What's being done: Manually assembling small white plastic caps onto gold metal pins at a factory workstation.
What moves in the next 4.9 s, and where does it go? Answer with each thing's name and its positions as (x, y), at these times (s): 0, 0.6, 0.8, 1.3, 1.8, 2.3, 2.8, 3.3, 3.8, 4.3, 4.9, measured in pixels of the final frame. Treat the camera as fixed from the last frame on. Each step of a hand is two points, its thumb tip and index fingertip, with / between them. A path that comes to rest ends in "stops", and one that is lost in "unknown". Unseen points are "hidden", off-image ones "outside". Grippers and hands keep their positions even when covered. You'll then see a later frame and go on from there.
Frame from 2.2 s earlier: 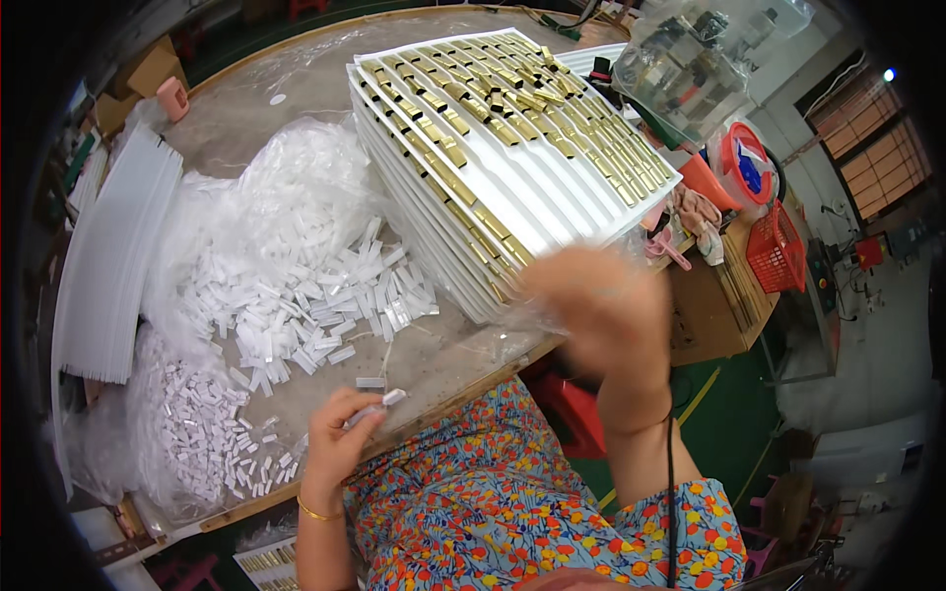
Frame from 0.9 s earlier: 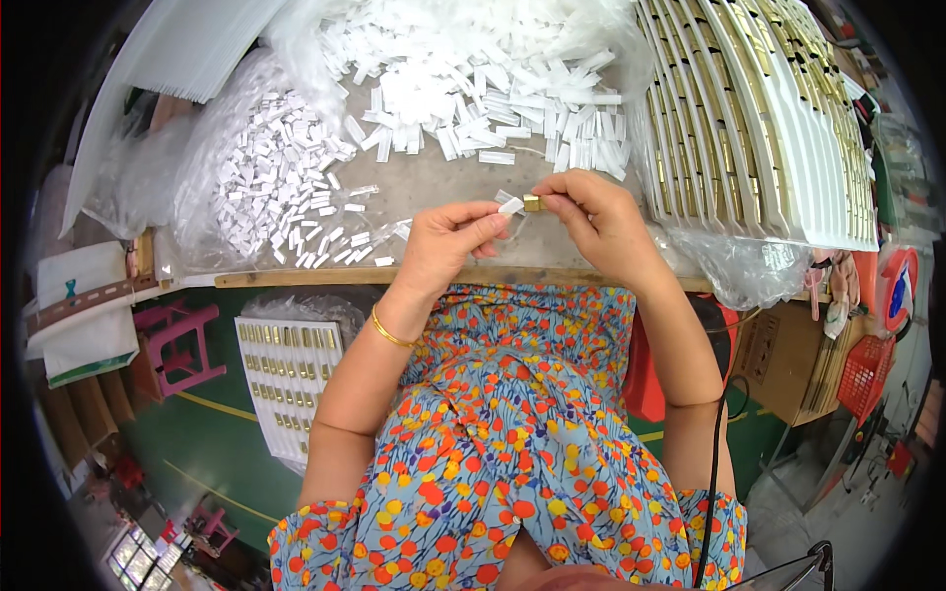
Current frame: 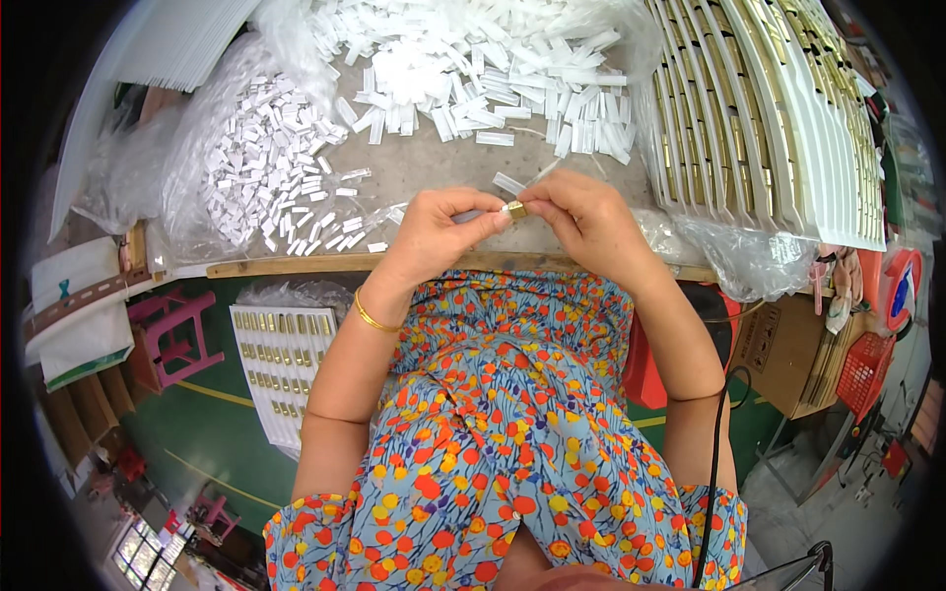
white plastic insert with clear strip: (488, 214) (476, 217) (477, 223) (479, 238) (483, 185) (493, 206) (502, 204) (503, 203) (501, 195) (254, 285) (306, 436)
gold metal sleeve: (517, 210) (512, 214) (513, 224) (508, 244) (490, 224) (495, 244) (504, 237) (505, 235) (506, 225) (280, 282) (305, 422)
left hand: (504, 221)/(504, 216) (493, 222)/(496, 218) (490, 226)/(496, 222) (503, 244)/(499, 246) (476, 181)/(486, 184) (492, 193)/(502, 199) (496, 184)/(509, 196) (500, 184)/(508, 195) (493, 175)/(504, 184) (238, 289)/(240, 280) (302, 444)/(305, 439)
right hand: (538, 205)/(532, 197) (523, 217)/(517, 206) (526, 227)/(518, 218) (520, 244)/(516, 234) (507, 223)/(503, 212) (504, 192)/(500, 183) (510, 184)/(519, 189) (513, 180)/(521, 187) (511, 175)/(512, 175) (547, 160)/(541, 156) (560, 138)/(557, 136)

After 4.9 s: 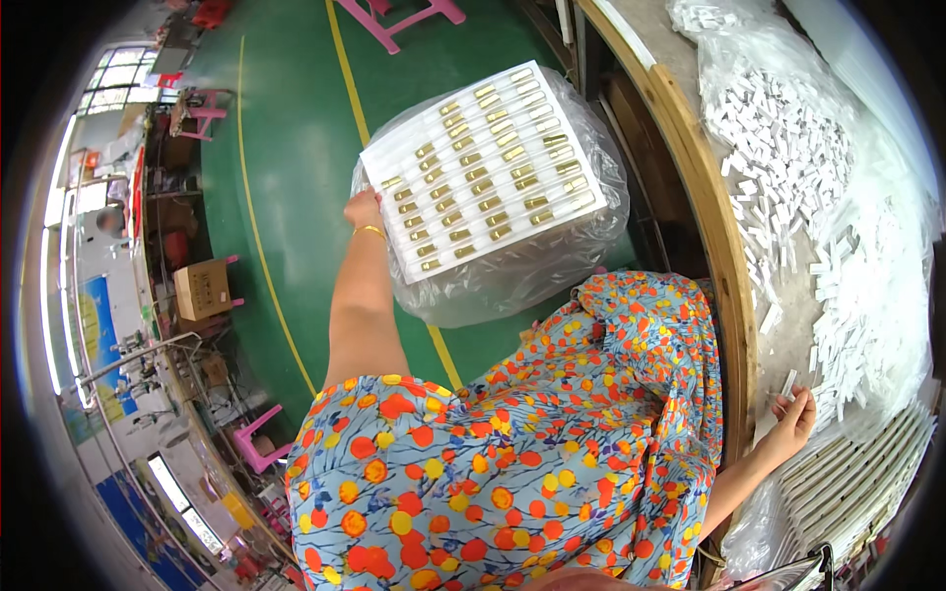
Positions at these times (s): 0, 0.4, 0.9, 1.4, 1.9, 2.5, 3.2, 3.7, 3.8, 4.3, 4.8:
translucent white plastic sleeve: hidden hidden hidden (800, 265) (766, 215) (782, 259) (790, 316) (796, 327) (796, 327) (796, 329) (802, 334)
clear strip with white cap: hidden hidden hidden hidden hidden (779, 277) (768, 339) (776, 358) (778, 360) (785, 366) (787, 366)
left hand: (363, 187)/(371, 190) (369, 193)/(364, 195) (383, 147)/(373, 148) (786, 276)/(803, 253) (769, 224)/(766, 224) (792, 264)/(788, 270) (792, 341)/(790, 336) (800, 352)/(801, 344) (800, 351)/(801, 346) (804, 335)/(805, 335) (800, 339)/(811, 334)
right hand: (803, 394)/(800, 387) (792, 377)/(791, 370) (815, 279)/(814, 273) (804, 283)/(803, 279) (769, 306)/(773, 310) (783, 339)/(784, 338) (811, 355)/(815, 349) (805, 355)/(808, 347) (809, 359)/(810, 350) stops

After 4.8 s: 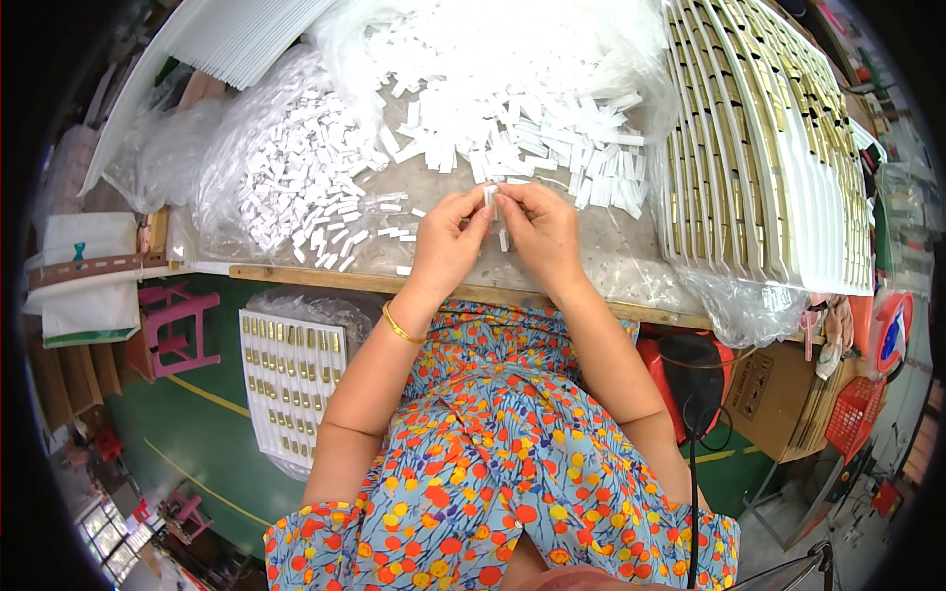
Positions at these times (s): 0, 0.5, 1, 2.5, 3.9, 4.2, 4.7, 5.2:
translucent white plastic sleeve: (489, 199) (484, 199) (512, 221) hidden hidden hidden hidden hidden
clear strip with white cap: (503, 239) (491, 235) (479, 231) (510, 239) (506, 226) (507, 236) (508, 253) (509, 270)
translucent white plastic sleeve: hidden hidden (539, 162) (507, 204) (495, 207) (493, 209) (495, 212) (505, 227)
left hand: (486, 210)/(492, 188) (480, 202)/(488, 200) (457, 194)/(466, 190) (502, 212)/(506, 192) (495, 218)/(502, 199) (495, 221)/(500, 200) (498, 220)/(506, 203) (498, 235)/(502, 215)
right hand: (503, 199)/(501, 191) (494, 211)/(492, 197) (551, 167)/(554, 165) (513, 221)/(514, 197) (511, 233)/(512, 213) (509, 235)/(510, 217) (508, 236)/(510, 216) (518, 247)/(517, 226)

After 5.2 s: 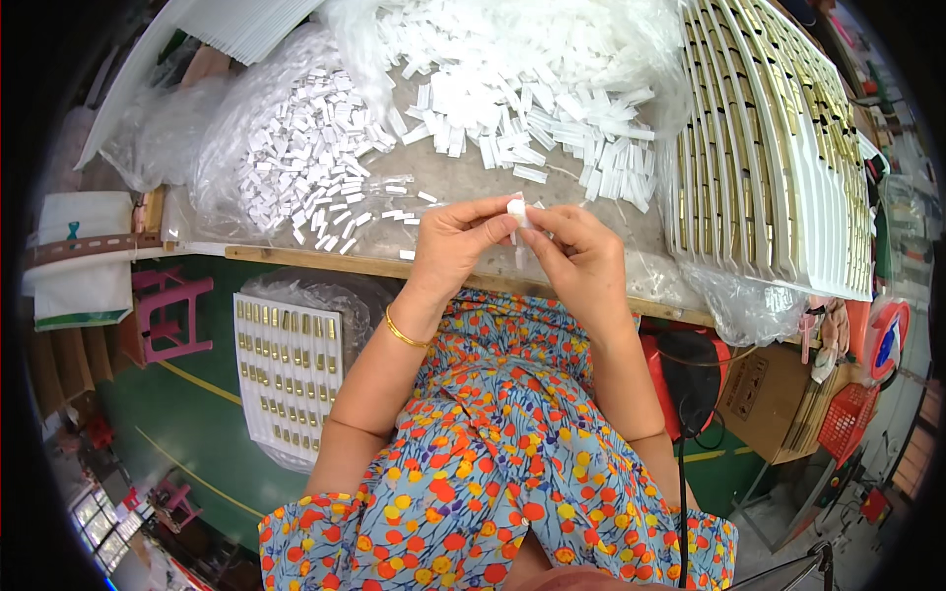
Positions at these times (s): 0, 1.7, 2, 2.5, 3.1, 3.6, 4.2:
clear strip with white cap: (520, 256) hidden (526, 241) (558, 244) (610, 241) (592, 241) (572, 218)
translucent white plastic sleeve: (517, 211) (516, 207) (505, 212) (536, 221) (572, 215) (566, 225) (556, 217)
left hand: (510, 219)/(514, 199) (515, 223)/(519, 202) (493, 202)/(503, 188) (524, 215)/(532, 198) (556, 210)/(562, 193) (548, 221)/(551, 208) (562, 213)/(554, 221)
right hand: (530, 232)/(530, 211) (531, 230)/(527, 211) (551, 212)/(545, 205) (547, 241)/(554, 235) (583, 258)/(595, 222) (579, 241)/(585, 230) (588, 225)/(589, 232)

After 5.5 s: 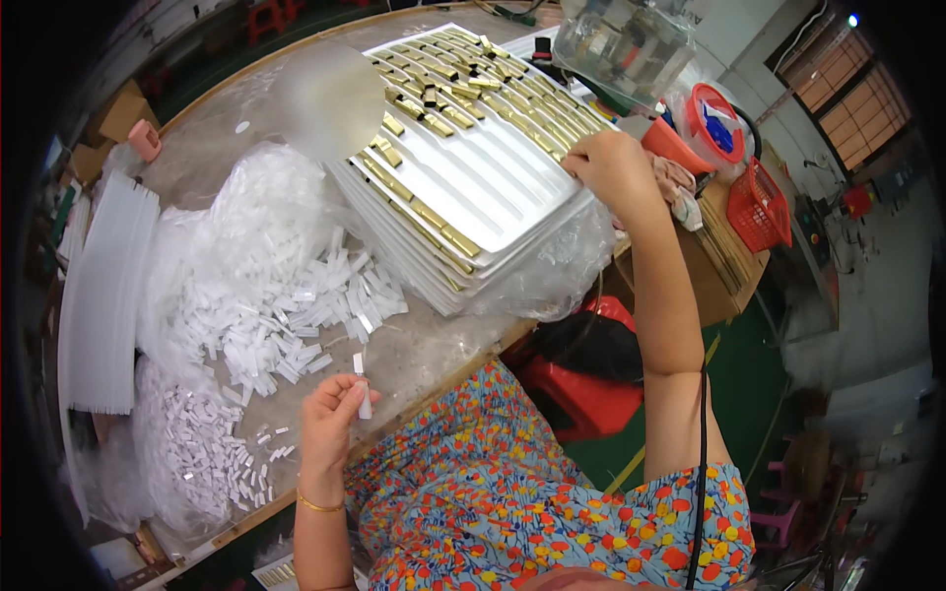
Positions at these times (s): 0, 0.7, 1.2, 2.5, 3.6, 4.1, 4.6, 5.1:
clear strip with white cap: (358, 363) (355, 366) (352, 379) (367, 401) hidden hidden hidden hidden
translucent white plastic sleeve: (364, 403) (365, 403) (358, 417) (352, 416) (357, 415) (359, 424) (359, 417) (347, 421)
gold metal sleeve: hidden (570, 132) (363, 364) (374, 391) (377, 400) (376, 410) (367, 400) (356, 398)
left hand: (361, 388)/(365, 384) (357, 384)/(364, 374) (352, 395)/(363, 388) (367, 407)/(365, 399) (363, 414)/(365, 413) (366, 422)/(369, 417) (360, 420)/(361, 406) (344, 427)/(343, 419)
right hand: (573, 161)/(578, 160) (578, 145)/(578, 132) (370, 356)/(368, 354) (385, 382)/(379, 379) (388, 393)/(384, 388) (389, 407)/(383, 404) (366, 410)/(356, 391) (356, 397)/(351, 388)

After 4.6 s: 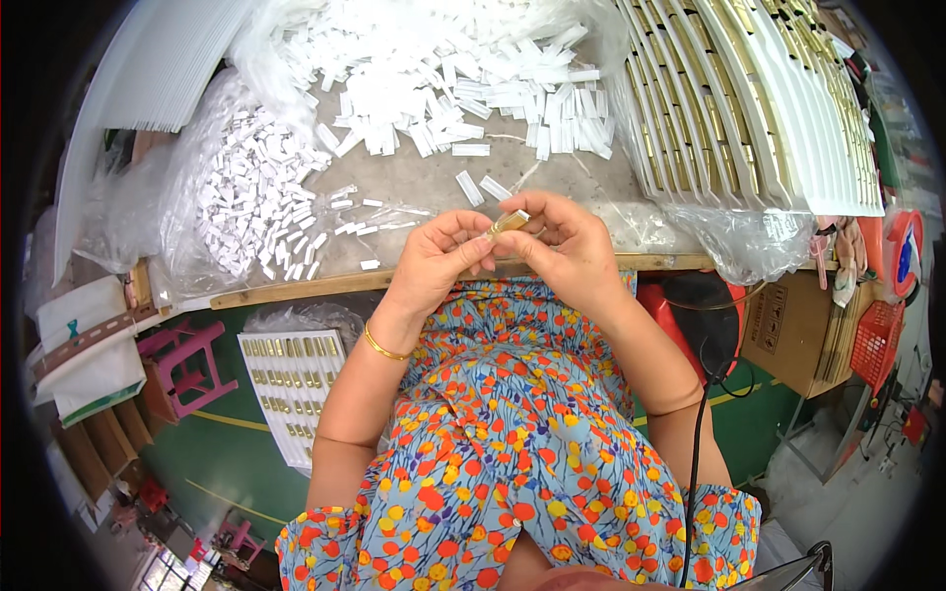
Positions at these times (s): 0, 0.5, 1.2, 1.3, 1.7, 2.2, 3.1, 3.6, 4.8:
translucent white plastic sleeve: (486, 235) (466, 230) hidden hidden hidden hidden hidden hidden hidden
gold metal sleeve: (510, 222) (496, 210) hidden hidden hidden hidden hidden (312, 445) hidden
left hand: (484, 238)/(491, 222) (458, 235)/(461, 224) (292, 447)/(293, 445) (306, 464)/(308, 463) (312, 455)/(317, 458) (313, 458)/(315, 461) (309, 442)/(304, 443) (308, 438)/(307, 448) (303, 438)/(309, 462)
right hand: (507, 234)/(505, 204) (498, 210)/(494, 194) (414, 232)/(408, 223) (425, 232)/(418, 223) (432, 226)/(427, 218) (426, 239)/(423, 231) (444, 242)/(441, 234) (444, 248)/(443, 242) (441, 258)/(439, 252)

